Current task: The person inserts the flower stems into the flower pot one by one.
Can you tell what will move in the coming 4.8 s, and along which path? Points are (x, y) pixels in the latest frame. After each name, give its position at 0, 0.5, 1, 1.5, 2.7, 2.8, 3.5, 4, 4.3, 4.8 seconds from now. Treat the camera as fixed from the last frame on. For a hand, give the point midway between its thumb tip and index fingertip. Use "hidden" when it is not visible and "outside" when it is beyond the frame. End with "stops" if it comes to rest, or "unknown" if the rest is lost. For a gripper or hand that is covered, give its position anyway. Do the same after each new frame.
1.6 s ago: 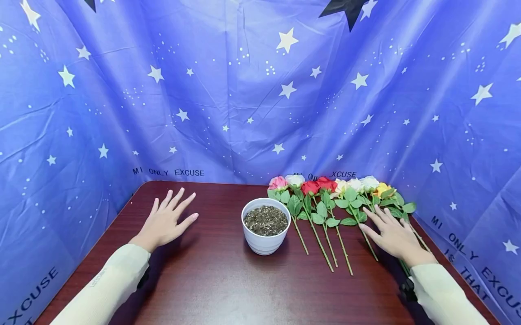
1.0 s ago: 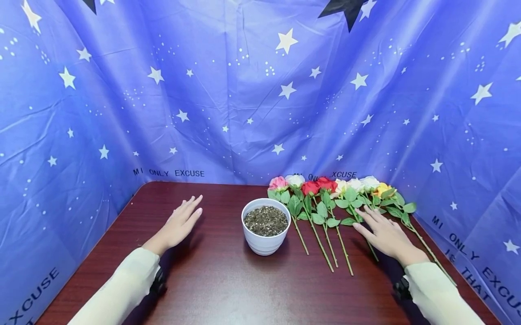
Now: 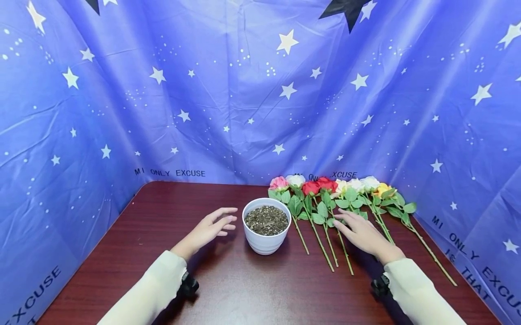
pink rose: (287, 204) (287, 204) (287, 204) (287, 204) (287, 204) (287, 204) (287, 201) (288, 193) (290, 183) (293, 168)
left hand: (237, 214) (246, 210) stops
right hand: (339, 220) (327, 219) (311, 218) (304, 224) (297, 222) (297, 222) (298, 219) (298, 212) (300, 205) (302, 191)

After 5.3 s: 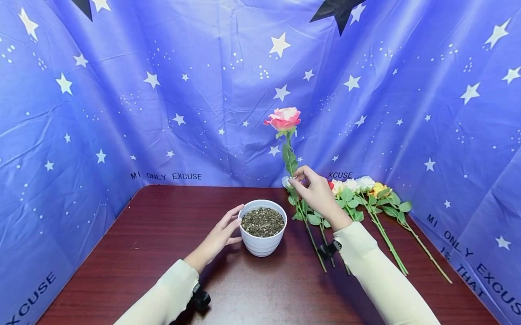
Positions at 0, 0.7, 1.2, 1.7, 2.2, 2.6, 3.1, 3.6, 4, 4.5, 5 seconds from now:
pink rose: (290, 156) (285, 145) (277, 148) (266, 158) (263, 161) (260, 165) (261, 168) (258, 171) (256, 172) (254, 172) (260, 171)
right hand: (295, 179) (284, 170) (274, 171) (265, 180) (264, 182) (261, 186) (262, 191) stops

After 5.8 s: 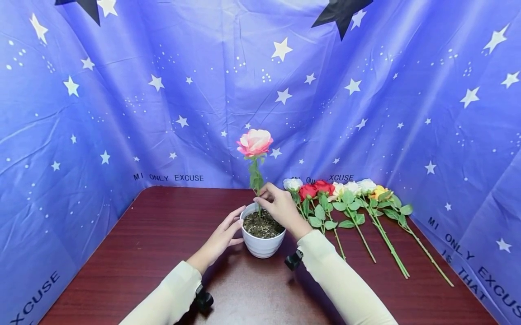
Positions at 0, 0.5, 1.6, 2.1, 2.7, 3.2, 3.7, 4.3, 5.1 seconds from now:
right hand: (260, 198) (262, 197) (262, 198) (266, 193) (291, 201) (308, 218) (313, 231) (311, 235) (314, 225)

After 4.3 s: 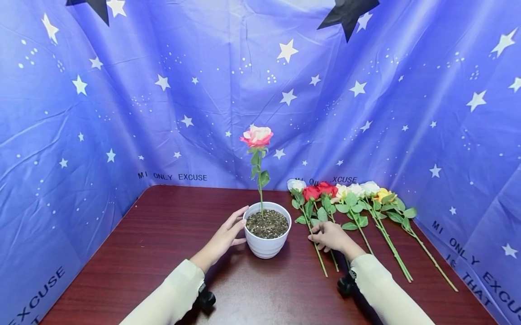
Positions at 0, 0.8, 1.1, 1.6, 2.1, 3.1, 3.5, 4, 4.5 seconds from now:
white rose: (307, 217) (309, 206) (312, 195) (314, 174) (309, 156) (284, 148) (268, 153) (261, 157) (254, 161)
right hand: (314, 237) (317, 226) (318, 219) (318, 202) (311, 190) (276, 181) (263, 184) (258, 189) (257, 193)

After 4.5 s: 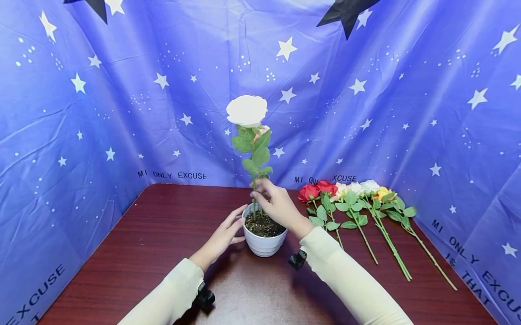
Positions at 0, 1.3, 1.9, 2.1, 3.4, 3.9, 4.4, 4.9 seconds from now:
right hand: (255, 192) (256, 200) (258, 202) (258, 203) (255, 202) (263, 201) (282, 200) (303, 209)

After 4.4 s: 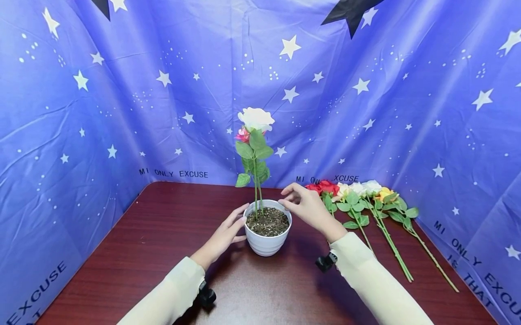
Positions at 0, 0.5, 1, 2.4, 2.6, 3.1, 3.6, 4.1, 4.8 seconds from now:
red rose: (313, 190) (313, 190) (313, 190) (320, 219) (319, 218) (320, 215) (320, 203) (319, 187) (315, 162)
right hand: (284, 200) (305, 209) (320, 220) (329, 237) (329, 236) (327, 233) (326, 222) (323, 210) (310, 186)

